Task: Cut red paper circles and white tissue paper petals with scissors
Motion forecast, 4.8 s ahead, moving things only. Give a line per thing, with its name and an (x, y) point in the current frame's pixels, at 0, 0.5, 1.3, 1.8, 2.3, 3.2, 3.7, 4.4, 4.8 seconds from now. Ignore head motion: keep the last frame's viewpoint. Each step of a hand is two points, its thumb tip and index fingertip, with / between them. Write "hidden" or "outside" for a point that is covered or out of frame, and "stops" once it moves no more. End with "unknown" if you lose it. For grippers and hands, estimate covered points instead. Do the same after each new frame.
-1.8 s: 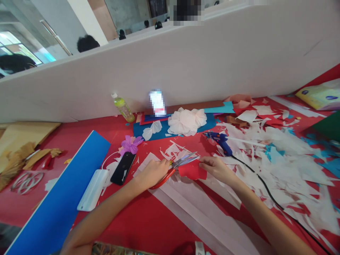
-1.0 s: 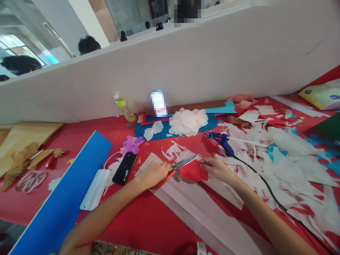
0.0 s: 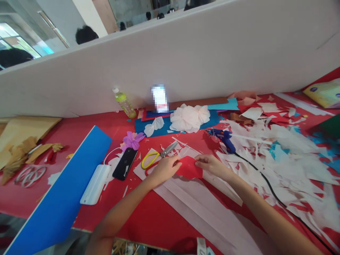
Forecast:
red paper circle: (189, 168) (179, 161) (166, 145) stops
white tissue paper petal: hidden (183, 172) (185, 186) (186, 188) stops
left hand: (181, 163)/(182, 164) (170, 155)/(172, 157) (181, 176)/(182, 171) (186, 175)/(189, 171) (185, 174)/(186, 172) (182, 174)/(183, 176) (182, 176)/(182, 179) stops
right hand: (195, 163)/(194, 166) (193, 163)/(193, 168) (198, 181)/(197, 185) (192, 176)/(191, 176) (189, 176)/(188, 173) (190, 175)/(191, 178) (191, 177)/(190, 179) (189, 176)/(192, 181) (190, 175)/(193, 181)

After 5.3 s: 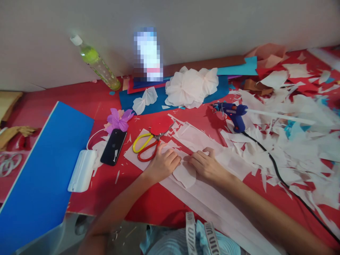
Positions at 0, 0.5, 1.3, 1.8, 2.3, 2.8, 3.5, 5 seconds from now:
white tissue paper petal: (185, 173) (184, 169) (184, 170) (183, 169) (184, 170) (184, 171) (185, 172) (181, 160)
left hand: (180, 161)/(178, 161) (176, 158)/(176, 159) (182, 160)/(181, 162) (178, 159)/(180, 159) (182, 160)/(186, 158) (183, 159)/(184, 159) (181, 157)/(182, 159) (173, 155)/(180, 152)
right hand: (190, 163)/(191, 164) (192, 160)/(191, 160) (192, 161)/(191, 162) (192, 162)/(192, 165) (191, 161)/(190, 161) (192, 162)/(191, 162) (191, 161)/(189, 161) (192, 169)/(184, 164)

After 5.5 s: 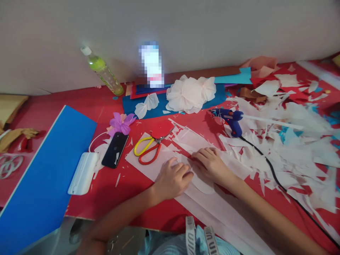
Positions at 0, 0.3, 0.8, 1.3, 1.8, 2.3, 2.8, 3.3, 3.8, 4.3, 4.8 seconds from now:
white tissue paper petal: (201, 180) (201, 181) (199, 180) (189, 173) (187, 174) stops
left hand: (188, 178)/(191, 174) (188, 174)/(190, 169) (188, 173)/(192, 166) (184, 167)/(185, 163) (181, 162)/(180, 164) (179, 161)/(180, 160) (180, 162)/(180, 163) (179, 162)/(180, 164) (181, 163)/(180, 163) (180, 163)/(179, 165) (178, 163)/(179, 165)
right hand: (195, 161)/(192, 160) (195, 163)/(192, 164) (194, 166)/(190, 164) (193, 161)/(190, 162) (191, 163)/(186, 161) (192, 166)/(184, 160) (189, 162)/(185, 161) (188, 160)/(187, 162) (189, 161)/(187, 161) (191, 167)/(185, 162) (187, 164)/(188, 167)

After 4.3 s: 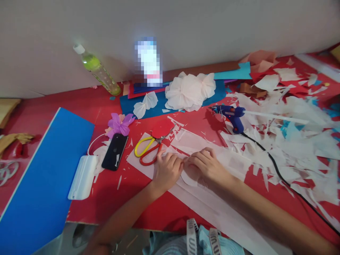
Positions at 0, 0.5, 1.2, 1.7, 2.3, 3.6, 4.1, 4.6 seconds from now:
white tissue paper petal: (191, 174) (189, 172) (190, 172) (190, 171) (190, 169) (189, 151) stops
left hand: (182, 163)/(182, 164) (180, 163)/(181, 165) (182, 164)/(181, 165) (180, 163)/(181, 165) (181, 164)/(180, 164) (180, 147)/(180, 150) stops
right hand: (194, 166)/(187, 162) (190, 163)/(191, 166) (192, 164)/(189, 165) (192, 163)/(191, 163) (197, 158)/(191, 155) (190, 151)/(187, 150) (189, 148)/(188, 147) (189, 147)/(188, 147)

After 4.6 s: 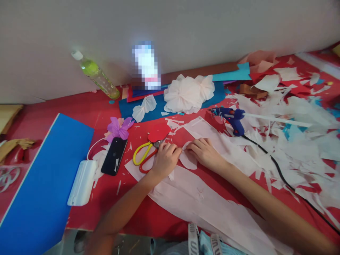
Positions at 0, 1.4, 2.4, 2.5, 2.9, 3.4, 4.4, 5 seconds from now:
right hand: (189, 151)/(188, 151) (196, 148)/(194, 149) (198, 146)/(195, 146) (199, 146)/(195, 146) (200, 146)/(195, 146) (200, 145)/(195, 146) (191, 151)/(193, 153) (191, 151)/(194, 151)

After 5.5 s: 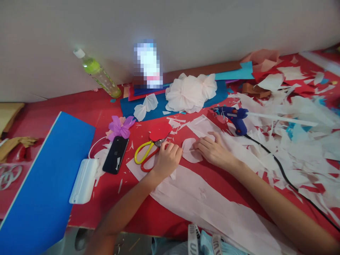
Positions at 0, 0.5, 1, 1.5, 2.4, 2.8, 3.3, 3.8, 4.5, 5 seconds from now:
white tissue paper petal: (191, 150) (191, 150) (188, 147) stops
right hand: (197, 148)/(197, 149) (199, 147)/(198, 147) (193, 152)/(193, 153) (193, 151)/(193, 153) (196, 150)/(195, 153) (197, 150)/(195, 152) (196, 151)/(196, 152) (200, 151)/(199, 151) (192, 153)/(192, 154) (193, 152)/(192, 153)

